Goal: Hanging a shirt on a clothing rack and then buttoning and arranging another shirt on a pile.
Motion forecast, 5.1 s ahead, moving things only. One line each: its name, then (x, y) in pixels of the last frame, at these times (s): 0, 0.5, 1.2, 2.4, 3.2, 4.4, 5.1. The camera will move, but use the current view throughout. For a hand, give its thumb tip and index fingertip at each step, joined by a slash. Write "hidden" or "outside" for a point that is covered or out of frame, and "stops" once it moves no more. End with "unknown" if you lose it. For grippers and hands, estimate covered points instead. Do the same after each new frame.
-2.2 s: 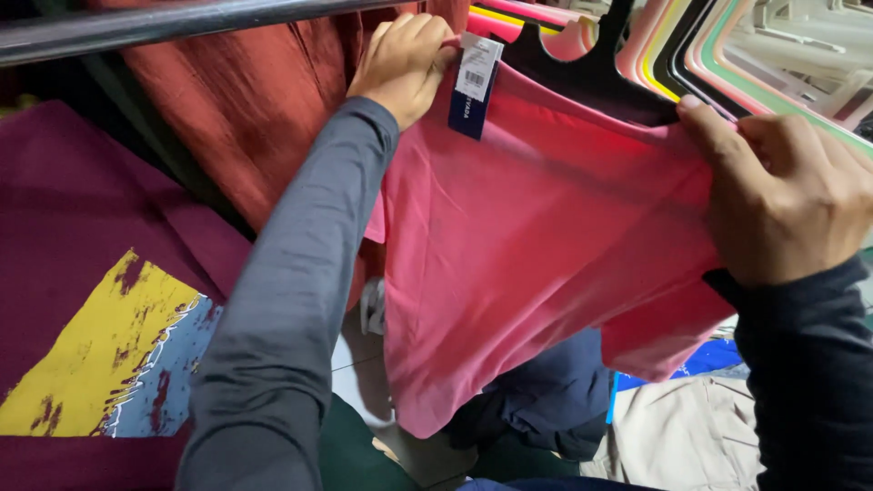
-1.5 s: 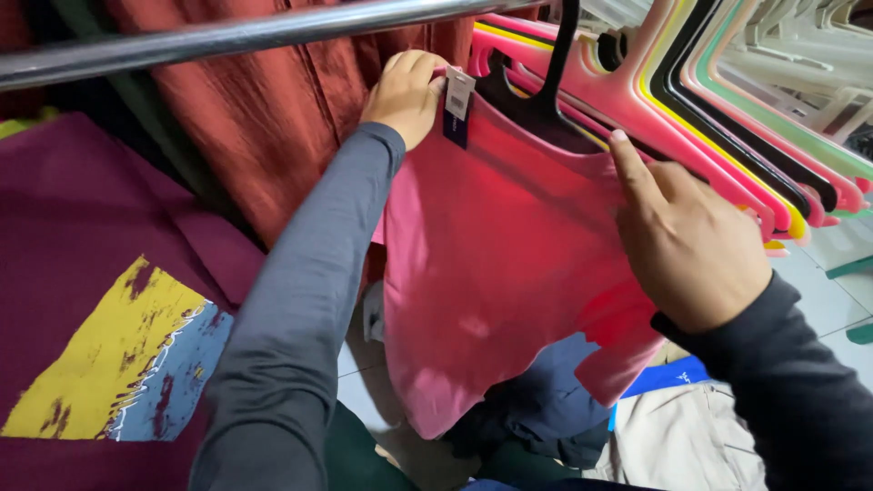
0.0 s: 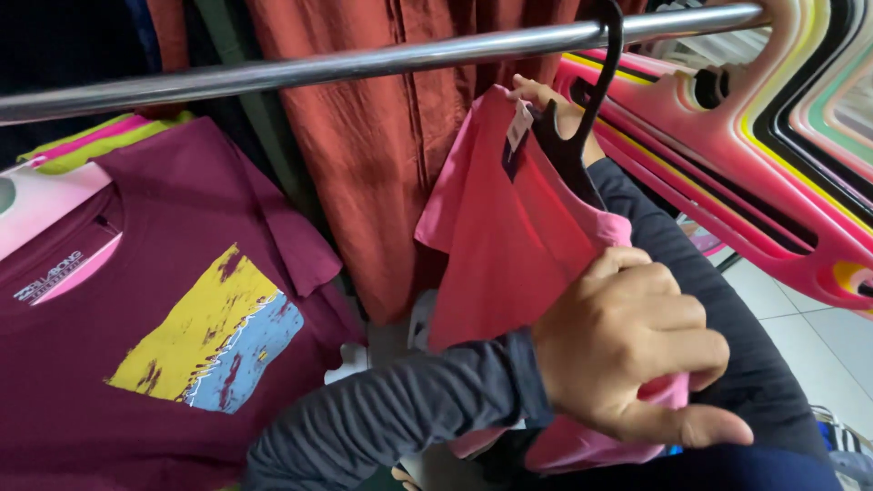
pink shirt on a black hanger: (518, 252) (510, 248) (493, 258) (501, 323) (481, 342) (448, 342) (422, 350)
left hand: (751, 421)/(686, 377) (686, 368)/(646, 367) (622, 356)/(596, 358) (550, 247)/(526, 261) (520, 266)/(503, 279) (459, 265)/(451, 278) (416, 270)/(423, 281)
right hand: (524, 111)/(514, 99) (526, 102)/(509, 91) (503, 115)/(492, 101) (480, 116)/(476, 102) (473, 135)/(460, 121) (436, 156)/(428, 120) (403, 160)/(400, 124)

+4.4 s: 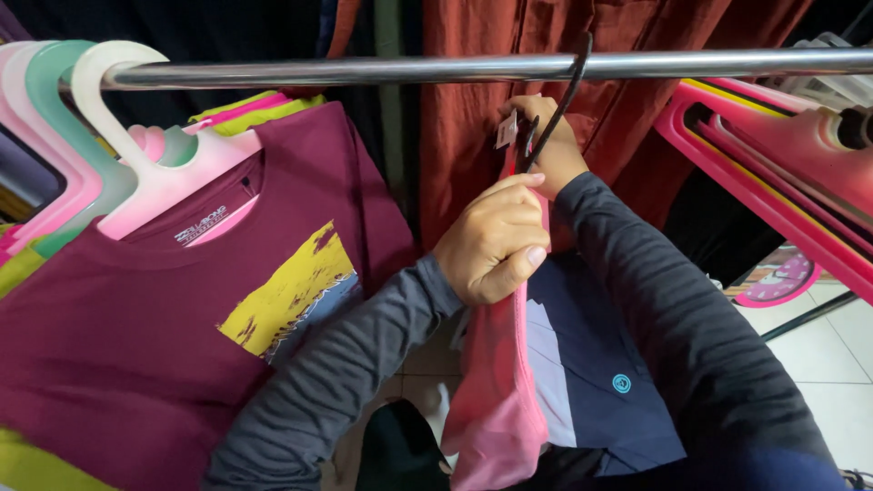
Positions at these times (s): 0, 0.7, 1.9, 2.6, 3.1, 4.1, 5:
pink shirt on a black hanger: (498, 327) (472, 330) (421, 302) (383, 302) (353, 307) (326, 314) (323, 297)
left hand: (544, 251)/(525, 264) (499, 250)/(495, 263) (396, 236)/(404, 254) (348, 246)/(358, 248) (306, 247)/(314, 257) (246, 257)/(255, 271) (234, 252)/(246, 285)
right hand: (506, 144)/(505, 106) (475, 143)/(479, 106) (434, 149)/(421, 114) (396, 151)/(382, 120) (367, 155)/(351, 124) (329, 153)/(314, 114) (300, 166)/(271, 113)

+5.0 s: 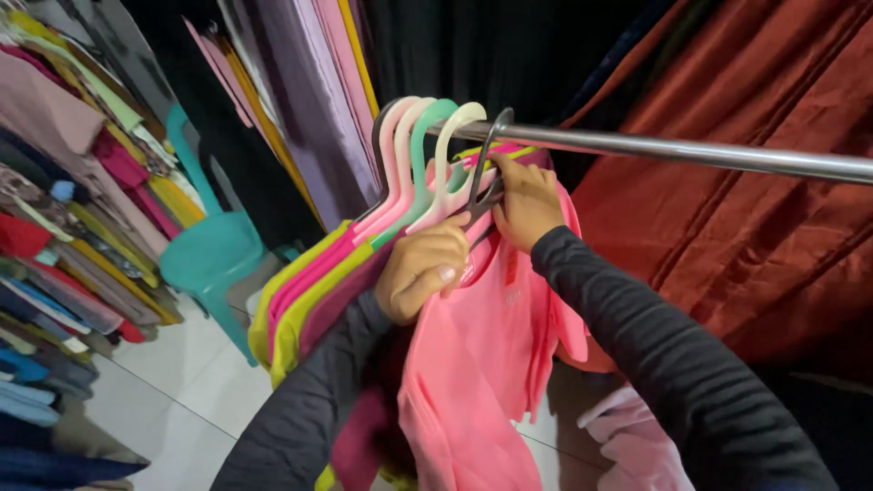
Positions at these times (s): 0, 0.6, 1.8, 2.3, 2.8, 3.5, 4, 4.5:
pink shirt on a black hanger: (484, 327) (469, 337) (455, 339) (456, 340) (453, 335) stops
left hand: (456, 269)/(444, 296) (457, 292)/(456, 289) (416, 233)/(423, 242) (417, 233)/(427, 242) (420, 236)/(424, 245) (420, 239)/(426, 244) (420, 237)/(427, 245) (420, 237)/(420, 251)
right hand: (496, 204)/(492, 155) (502, 212)/(497, 162) (522, 190)/(495, 181) (519, 164)/(521, 172) (533, 177)/(530, 172) (532, 189)/(506, 178) (530, 183)/(530, 194) (533, 192)/(522, 201)

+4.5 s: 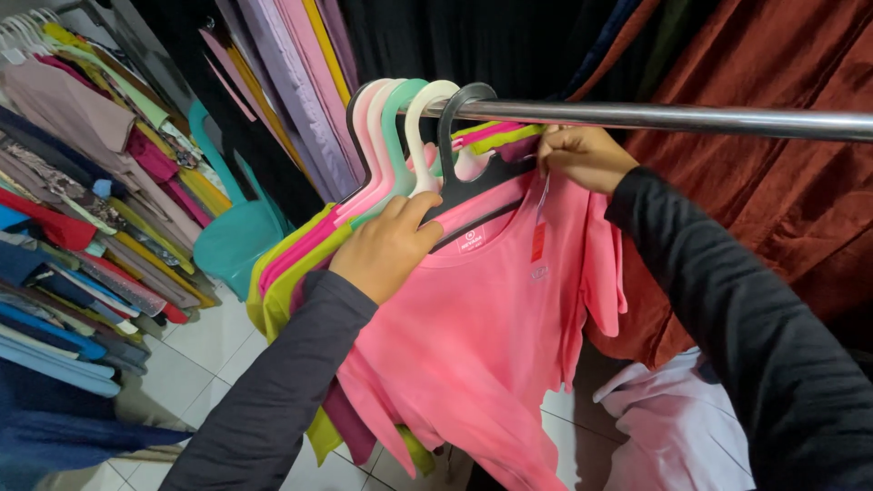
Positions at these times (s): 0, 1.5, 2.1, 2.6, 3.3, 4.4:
pink shirt on a black hanger: (471, 316) (468, 299) (468, 284) stops
left hand: (426, 221)/(427, 236) (417, 272)/(434, 226) (412, 311)/(423, 260) (415, 315)/(424, 263) (449, 286)/(458, 231) (445, 277)/(452, 218)
right hand: (547, 161)/(536, 172) (545, 148)/(545, 138) (540, 183)/(556, 139) (521, 221)/(536, 181) (492, 249)/(474, 217) (467, 252)/(461, 209)

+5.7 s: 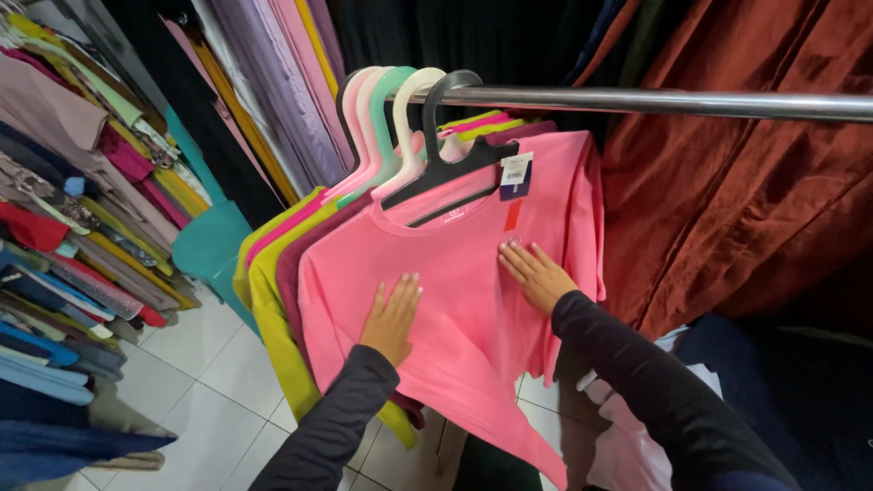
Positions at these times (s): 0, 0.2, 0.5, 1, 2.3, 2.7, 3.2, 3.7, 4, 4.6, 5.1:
pink shirt on a black hanger: (457, 280) (457, 280) (457, 280) (457, 280) (449, 286) (448, 284) (447, 289) (441, 284) (437, 288) (443, 290) (447, 289)
left hand: (410, 342)/(418, 288) (436, 327)/(447, 274) (423, 290)/(423, 234) (420, 337)/(441, 288) (400, 256)/(382, 210) (379, 236)/(381, 198) (408, 250)/(403, 210) (490, 267)/(477, 207) (511, 261)/(492, 212) (521, 248)/(526, 225) (528, 248)/(533, 223)
right hand: (525, 280)/(499, 253) (513, 271)/(505, 233) (521, 258)/(522, 215) (513, 277)/(492, 242) (545, 187)/(553, 149) (531, 145)/(539, 140) (532, 158)/(534, 136) (516, 180)/(532, 173) (529, 154)/(527, 143) (524, 183)/(527, 155) (531, 166)/(535, 160)

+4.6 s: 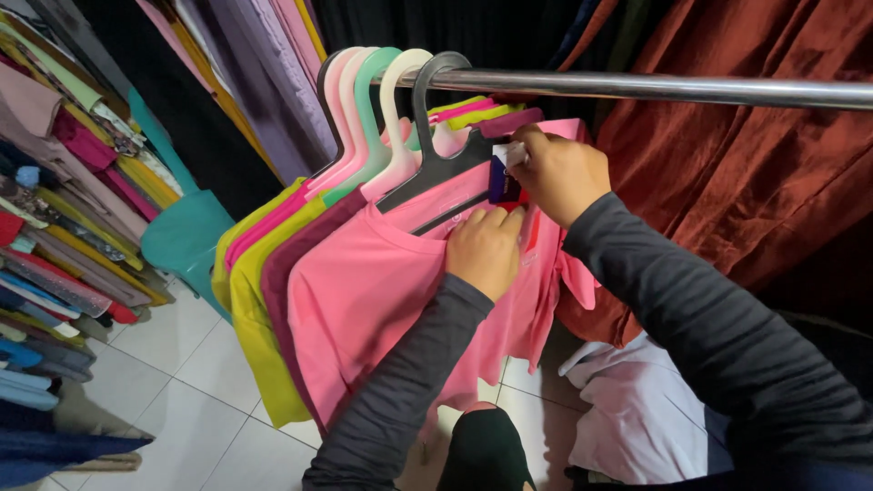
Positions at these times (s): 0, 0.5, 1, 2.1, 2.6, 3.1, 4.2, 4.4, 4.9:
pink shirt on a black hanger: (436, 280) (440, 279) (440, 279) (443, 281) (445, 281) (443, 281) (434, 275) (430, 274) (421, 271)
left hand: (515, 236)/(521, 213) (522, 236)/(528, 211) (524, 235)/(530, 213) (519, 239)/(528, 217) (480, 229)/(489, 203) (371, 214)/(367, 191) (379, 274)/(367, 219) (371, 285)/(361, 236) (348, 302)/(363, 266)
right hand: (519, 170)/(523, 140) (527, 151)/(532, 145) (526, 151)/(529, 144) (525, 154)/(541, 128) (522, 158)/(534, 145) (513, 133)/(523, 132) (499, 137)/(509, 104) (494, 145)/(514, 100) (487, 150)/(519, 101)

